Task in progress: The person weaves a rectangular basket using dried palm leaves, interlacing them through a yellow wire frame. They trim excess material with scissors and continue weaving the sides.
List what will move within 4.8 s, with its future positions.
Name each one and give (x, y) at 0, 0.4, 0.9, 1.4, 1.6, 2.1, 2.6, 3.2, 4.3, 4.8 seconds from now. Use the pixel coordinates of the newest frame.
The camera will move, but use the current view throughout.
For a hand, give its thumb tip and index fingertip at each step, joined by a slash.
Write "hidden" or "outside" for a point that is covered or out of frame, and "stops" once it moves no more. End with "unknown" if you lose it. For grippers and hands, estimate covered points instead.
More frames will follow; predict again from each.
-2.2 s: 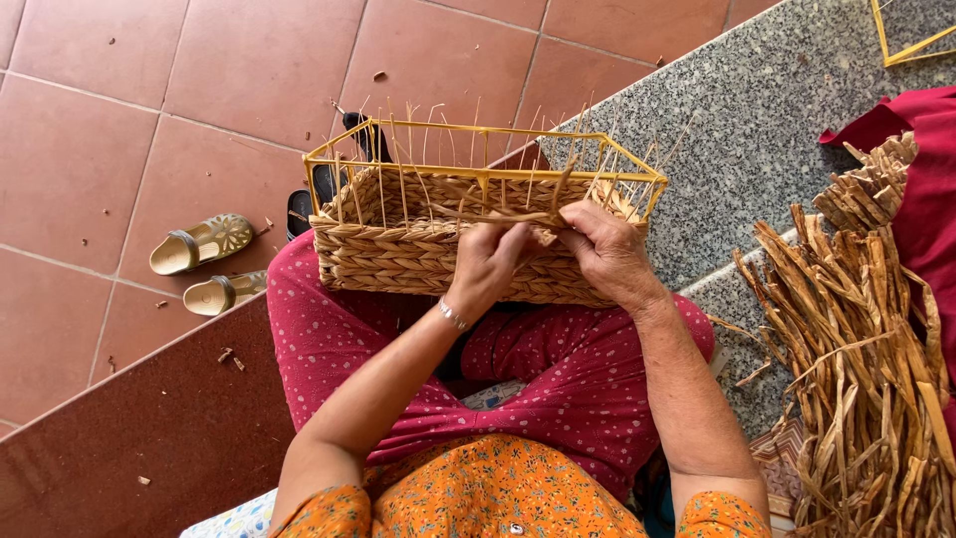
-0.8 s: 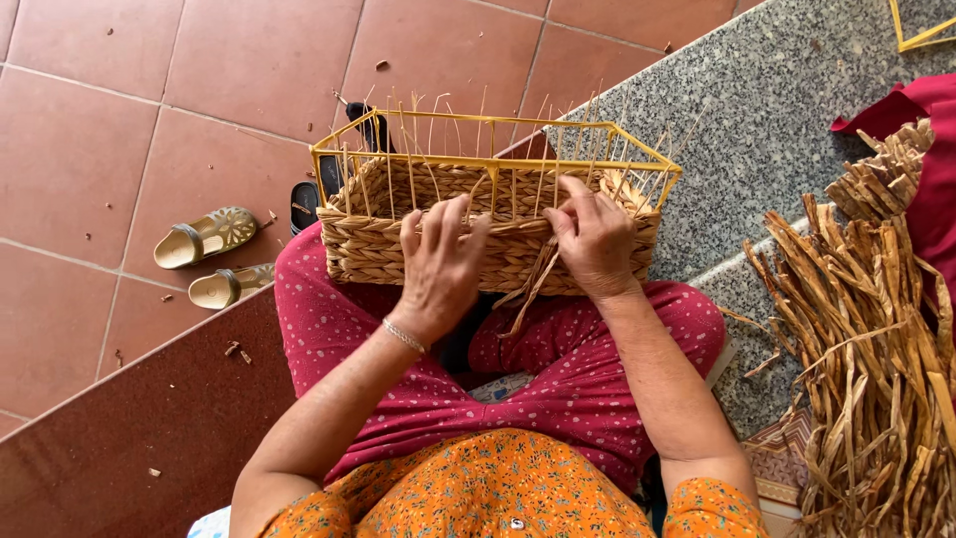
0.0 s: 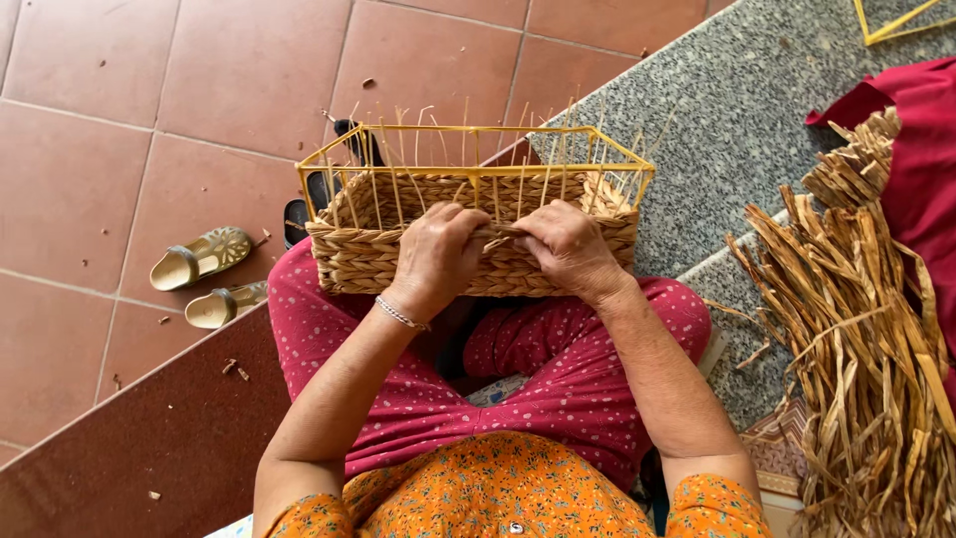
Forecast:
left hand: (485, 227)/(486, 215) (489, 247)/(497, 217) (516, 268)/(516, 261) (444, 246)/(453, 233) (451, 251)/(455, 243) (484, 251)/(484, 237) (482, 261)/(493, 249) (499, 246)/(497, 246) (471, 228)/(465, 228) (422, 211)/(418, 216)
right hand: (521, 239)/(514, 225) (527, 227)/(523, 213) (515, 224)/(510, 213) (514, 220)/(516, 218) (513, 207)/(520, 199) (510, 217)/(500, 205) (510, 221)/(511, 210) (510, 219)/(506, 209) (503, 209)/(507, 208) (502, 201)/(511, 194)

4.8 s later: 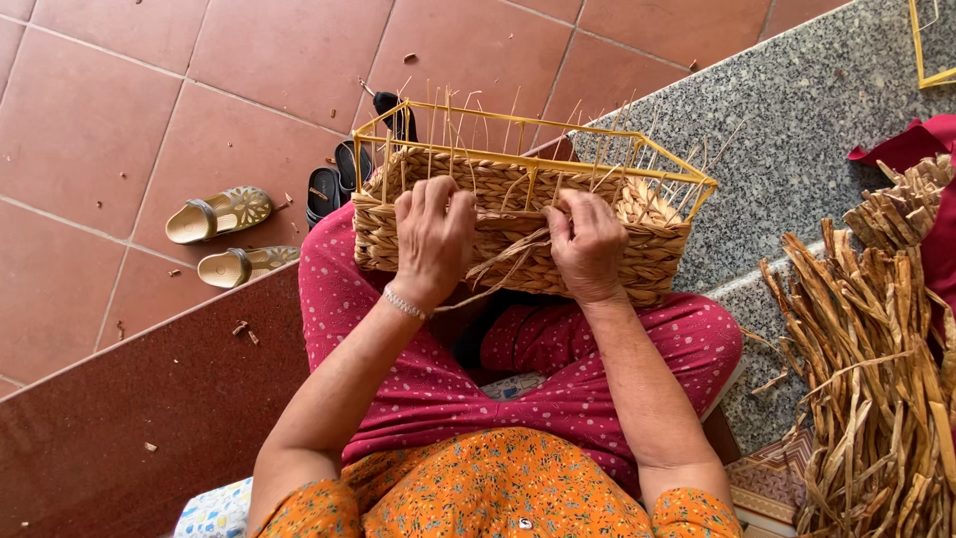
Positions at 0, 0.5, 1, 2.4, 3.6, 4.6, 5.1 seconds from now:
left hand: (468, 200)/(463, 204) (478, 243)/(489, 228) (511, 228)/(535, 209) (500, 214)/(497, 222) (516, 211)/(512, 209) (517, 217)/(510, 193) (498, 238)/(486, 207)
right hand: (550, 203)/(560, 197) (532, 243)/(529, 215) (538, 206)/(546, 199) (537, 211)/(537, 201) (585, 181)/(590, 181) (653, 223)/(677, 218) (656, 226)/(681, 223)

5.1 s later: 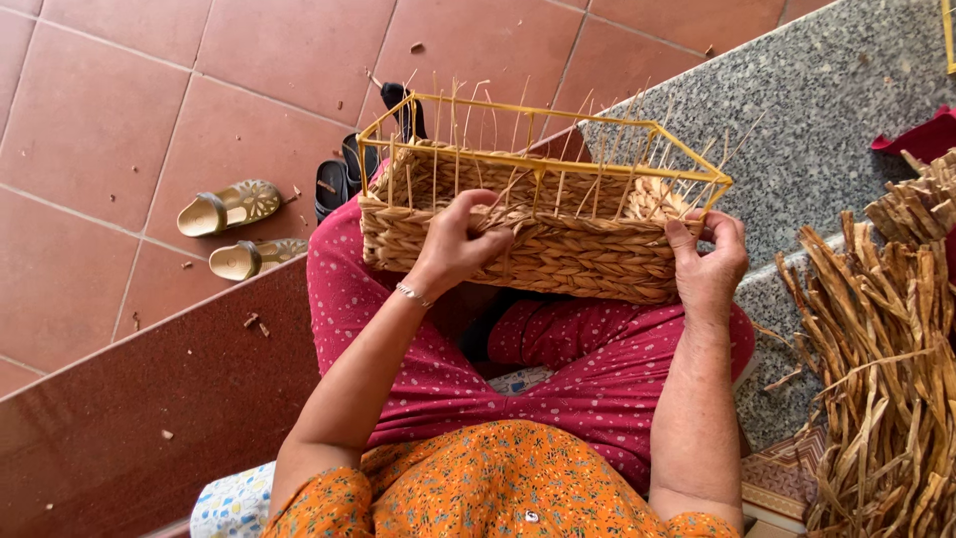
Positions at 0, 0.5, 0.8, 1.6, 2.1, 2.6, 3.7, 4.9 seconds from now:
woven basket with yellow wire frame: (535, 208) (554, 212) (548, 210) (548, 210) (548, 210) (554, 190) stops
short thin dark leaf scrap: hidden (395, 230) (316, 218) (349, 149) (320, 129) (320, 129) (320, 129) hidden
long dried leaf strand: hidden hidden (797, 302) (789, 291) (499, 280) (183, 251) (409, 211) (402, 232)
left hand: (506, 233)/(494, 202) (422, 194)/(430, 196) (379, 198)/(374, 194) (326, 211)/(289, 184) (383, 230)/(407, 219) (88, 174)/(50, 152) (529, 174)/(523, 176) (496, 207)/(499, 193)
right hand: (666, 222)/(692, 220) (713, 242)/(732, 241) (812, 316)/(824, 313) (801, 312)/(798, 313) (556, 292)/(550, 280) (548, 218)/(538, 208) (556, 199)/(548, 182) (530, 205)/(534, 196)

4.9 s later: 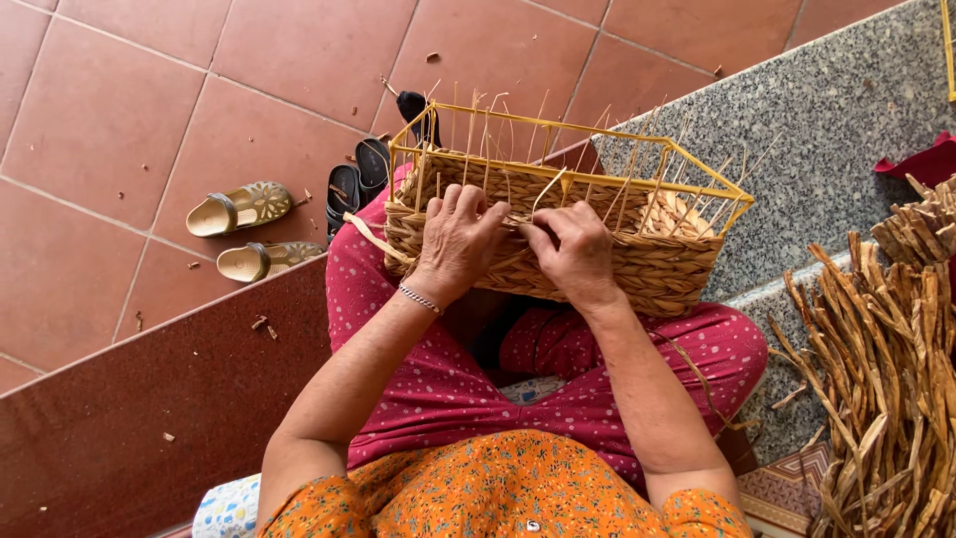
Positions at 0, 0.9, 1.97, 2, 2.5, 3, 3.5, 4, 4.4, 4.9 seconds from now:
long dried leaf strand: (400, 254) (410, 255) (417, 251) (420, 250) stops
long dried leaf strand with thin tail: hidden hidden (783, 347) (783, 341) (614, 342) (563, 325) (517, 300) (517, 275) (514, 285) (531, 277)
left hand: (495, 228)/(499, 214) (493, 226)/(486, 220) (492, 229)/(493, 208) (494, 227)/(495, 202) (601, 295)/(614, 285) (551, 263)/(558, 260) (484, 239)/(484, 240) (333, 209)/(341, 212) (365, 242)/(372, 249) (434, 279)/(429, 275)
right hand: (530, 227)/(534, 218) (670, 381)/(704, 363) (781, 358)/(784, 359) (779, 361)/(780, 359) (618, 327)/(606, 325) (574, 315)/(562, 310) (563, 310)/(567, 300) (668, 320)/(672, 314) (719, 277)/(700, 273) (688, 282)/(673, 274)

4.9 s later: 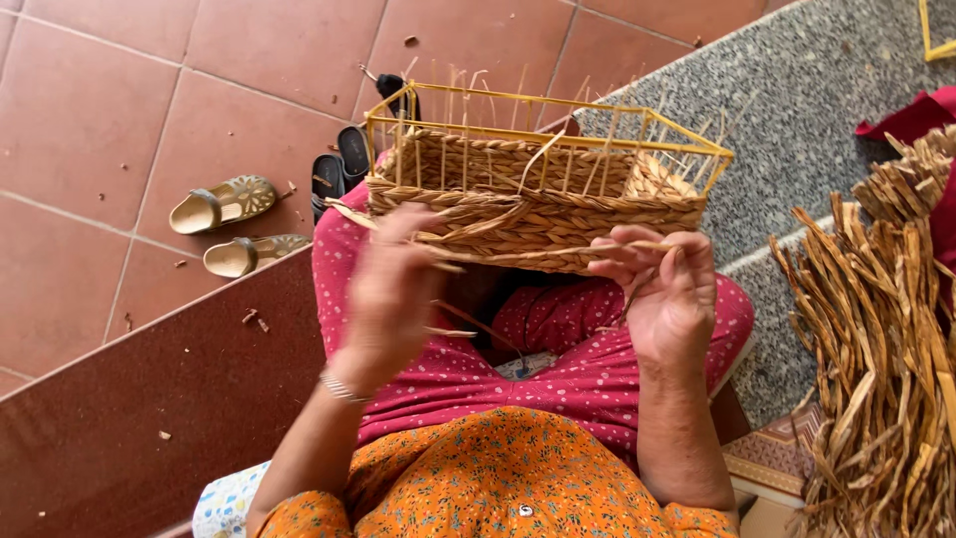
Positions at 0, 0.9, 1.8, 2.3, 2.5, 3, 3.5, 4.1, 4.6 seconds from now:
long dried leaf strand: (441, 236) (441, 236) (441, 236) (441, 236) (441, 236) (441, 236) (441, 236) (389, 248) hidden
long dried leaf strand with thin tail: (523, 256) (525, 269) (523, 275) (233, 273) (224, 220) (384, 210) (384, 219) (382, 225) (354, 208)
left hand: (424, 262)/(420, 258) (512, 273)/(512, 258) (515, 294)/(517, 277) (251, 218)/(233, 220) (375, 217)/(372, 216) (509, 220)/(516, 210) (502, 237)/(508, 215) (468, 243)/(471, 241) (447, 256)/(444, 210)
right hand: (679, 253)/(664, 247) (528, 272)/(531, 264) (525, 272)/(528, 272) (536, 197)/(543, 180) (527, 203)/(535, 192) (535, 239)/(541, 236) (531, 199)/(549, 180) (525, 212)/(508, 192) (516, 215)/(509, 203)

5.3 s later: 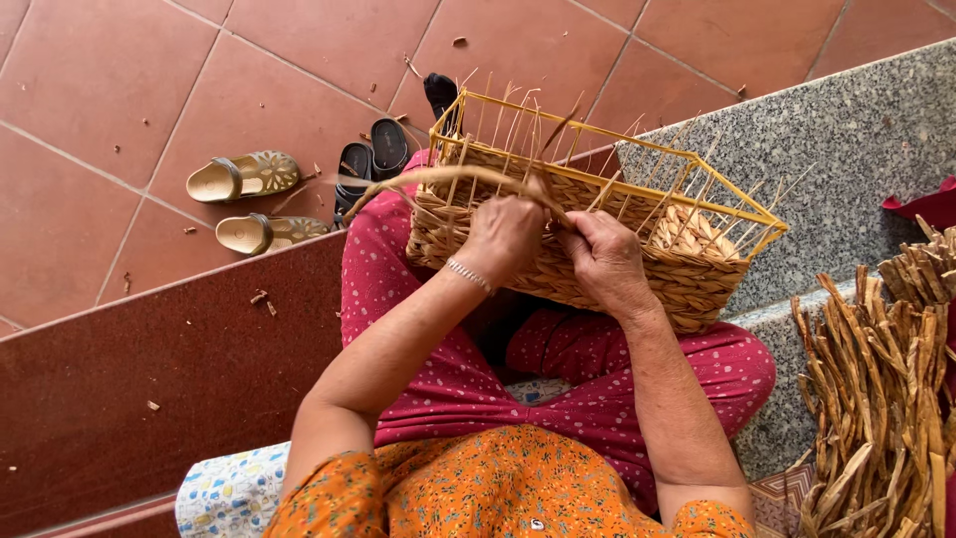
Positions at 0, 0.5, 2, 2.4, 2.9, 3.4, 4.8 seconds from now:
long dried leaf strand with thin tail: (448, 173) (457, 194) (444, 225) (419, 236) (423, 232) (486, 209) (400, 177)
left hand: (523, 222)/(515, 229) (517, 242)/(535, 249) (410, 236)/(397, 221) (508, 267)/(497, 233) (511, 286)/(496, 249) (477, 199)/(462, 188) (487, 223)/(499, 194)
right hand: (562, 231)/(561, 220) (558, 229)/(563, 211) (553, 214)/(563, 211) (543, 207)/(543, 211) (560, 251)/(537, 208) (535, 230)/(535, 217) (531, 232)/(526, 221)

